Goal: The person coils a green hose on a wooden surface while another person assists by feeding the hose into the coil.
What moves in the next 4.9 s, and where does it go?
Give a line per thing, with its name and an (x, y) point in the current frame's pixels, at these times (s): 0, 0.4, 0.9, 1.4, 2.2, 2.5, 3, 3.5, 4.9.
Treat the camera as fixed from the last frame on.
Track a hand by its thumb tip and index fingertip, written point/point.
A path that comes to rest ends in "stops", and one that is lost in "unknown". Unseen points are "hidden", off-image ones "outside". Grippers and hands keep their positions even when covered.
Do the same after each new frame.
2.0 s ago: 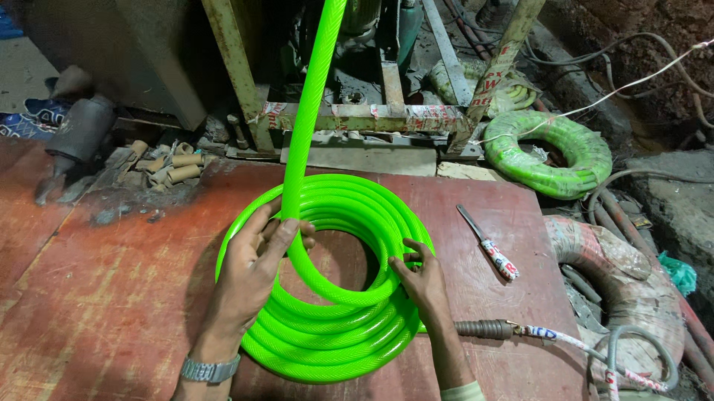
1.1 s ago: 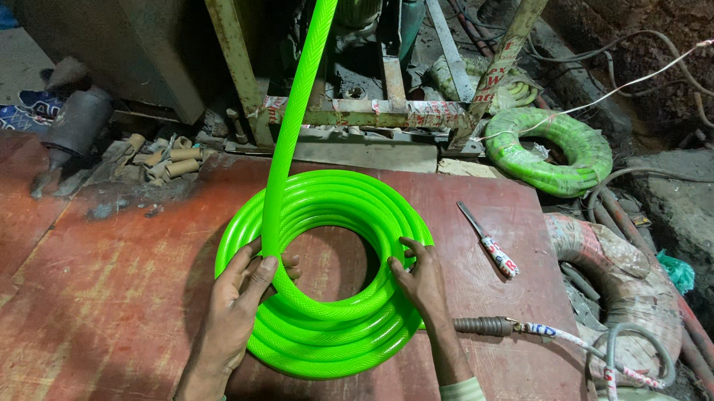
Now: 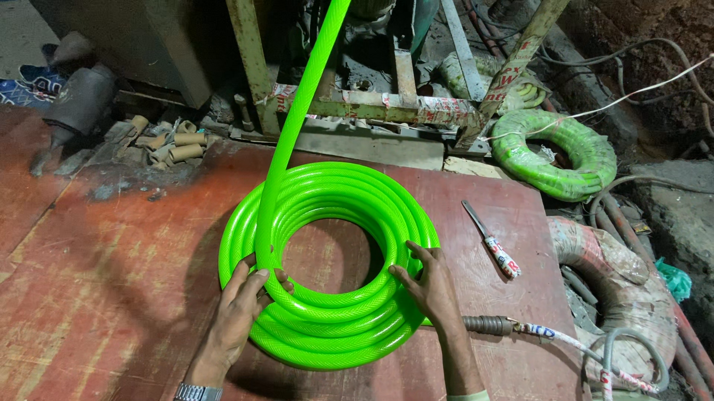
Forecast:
left hand: (265, 271)/(273, 258) (260, 253)/(276, 254) (254, 238)/(253, 224) (258, 244)/(247, 211) (261, 242)/(259, 210) (265, 244)/(264, 216) (262, 242)/(260, 213) (259, 241)/(257, 212) (262, 241)/(265, 220)
right hand: (392, 269)/(409, 242) (322, 325)/(322, 307) (333, 328)/(317, 309) (321, 328)/(316, 311) (300, 299)/(300, 291) (312, 155)/(314, 150) (345, 16)/outside (440, 72)/(449, 72) (438, 166)/(450, 158)

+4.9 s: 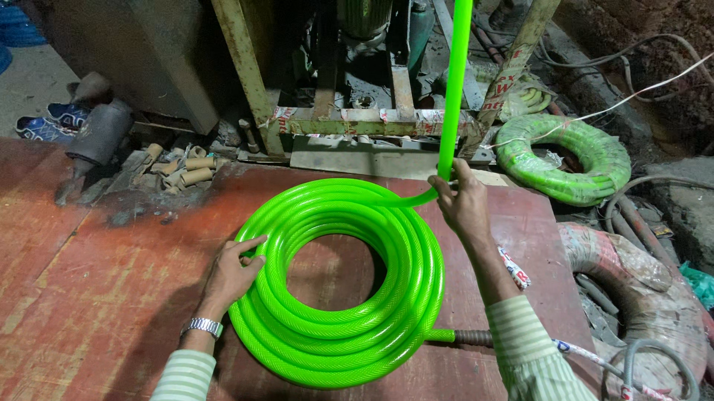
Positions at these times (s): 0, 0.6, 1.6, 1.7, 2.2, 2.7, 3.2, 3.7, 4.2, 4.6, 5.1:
bright green braided hose: (338, 219) (335, 219) (334, 220) (335, 220) (336, 220) (305, 224) (316, 222) (344, 220) (343, 220) (339, 218) (332, 220)
left hand: (263, 259)/(266, 238) (261, 273)/(262, 246) (267, 294)/(255, 265) (275, 304)/(254, 275) (280, 308)/(256, 276) (413, 190)/(396, 152) (439, 153)/(429, 126) (330, 180)/(330, 158) (348, 235)/(344, 198) (355, 264)/(353, 227) (327, 285)/(339, 265)
right hand: (430, 178)/(442, 169) (428, 210)/(439, 200) (416, 252)/(430, 246) (416, 255)/(430, 248) (412, 269)/(423, 255) (413, 281)/(427, 262) (415, 284)/(423, 262) (422, 290)/(412, 262) (420, 256)/(427, 251) (411, 266)/(422, 252) (409, 268)/(418, 253)

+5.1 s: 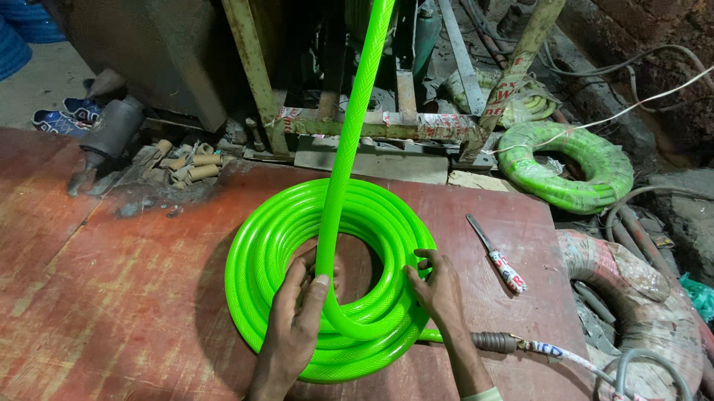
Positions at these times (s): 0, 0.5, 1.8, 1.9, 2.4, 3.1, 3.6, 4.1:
left hand: (324, 277)/(336, 259) (299, 290)/(314, 269) (267, 300)/(284, 290) (259, 297)/(274, 285) (263, 283)/(255, 259) (247, 267)/(245, 255) (248, 236)/(240, 219) (251, 238)/(245, 216)
right hand: (407, 268)/(417, 253) (407, 269)/(412, 253) (395, 300)/(413, 259) (395, 298)/(414, 259) (364, 326)/(363, 310) (359, 345)/(355, 337) (313, 345)/(305, 325) (306, 352)/(296, 328)

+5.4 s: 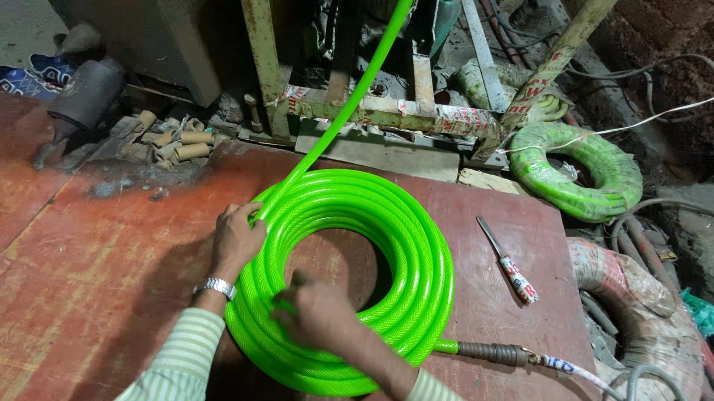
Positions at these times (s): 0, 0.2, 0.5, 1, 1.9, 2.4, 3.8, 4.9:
bright green braided hose: (340, 213) (374, 218) (342, 211) (342, 210) (345, 215) (343, 217) stops
left hand: (258, 224)/(262, 205) (258, 226)/(262, 202) (258, 227)/(265, 201) (257, 226)/(267, 201) (254, 223)/(268, 200) (253, 219)/(265, 200) (254, 266)/(251, 243) (313, 345)/(262, 314)
right hand: (274, 313)/(285, 306) (306, 223)/(305, 209) (339, 104)/(370, 82) (386, 50)/(398, 52) (472, 155)/(487, 147) (458, 189)/(467, 179) (429, 253)/(445, 243) (429, 269)/(439, 259)

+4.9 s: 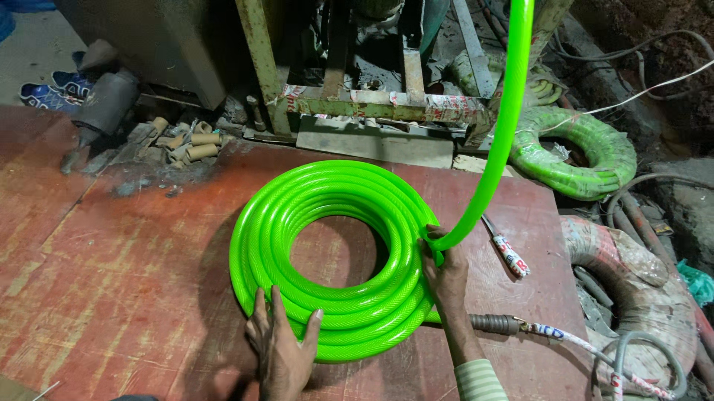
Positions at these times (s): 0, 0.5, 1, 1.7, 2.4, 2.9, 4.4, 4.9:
left hand: (318, 315)/(272, 289) (386, 295)/(356, 248) (517, 222)/(475, 156) (360, 197)/(357, 194) (329, 223)/(326, 206) (321, 235)/(332, 233) (289, 284)/(303, 276) (272, 284)/(296, 280)
right hand: (422, 244)/(431, 234) (421, 243)/(430, 232) (430, 250)/(431, 232) (421, 245)/(423, 230) (405, 242)/(424, 230) (423, 256)/(436, 235) (422, 274)/(437, 256) (414, 280)/(437, 258)

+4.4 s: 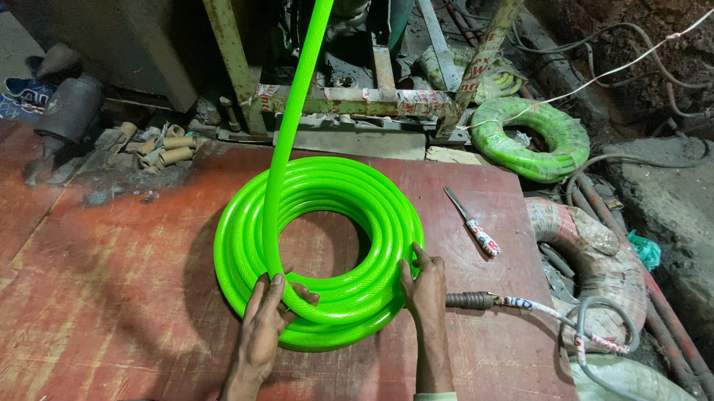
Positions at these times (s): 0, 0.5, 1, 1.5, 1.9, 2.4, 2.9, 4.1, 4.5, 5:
bright green braided hose: (321, 197) (319, 198) (318, 199) (318, 198) (313, 198) (307, 199) (304, 200) (305, 196) stops
left hand: (279, 279)/(291, 271) (262, 279)/(285, 275) (246, 257)/(256, 275) (228, 253)/(242, 246) (224, 256)/(229, 241) (212, 240)/(223, 247) (228, 242)/(219, 227) (229, 240)/(223, 220) (228, 238)/(232, 214) (228, 239)/(232, 214)
right hand: (404, 261)/(417, 243) (397, 266)/(417, 245) (332, 322)/(333, 304) (317, 333)/(315, 320) (314, 328)/(312, 320) (306, 336)/(291, 318) (288, 330)/(278, 314) (300, 175)/(305, 158) (322, 21)/outside (371, 28)/(382, 30)

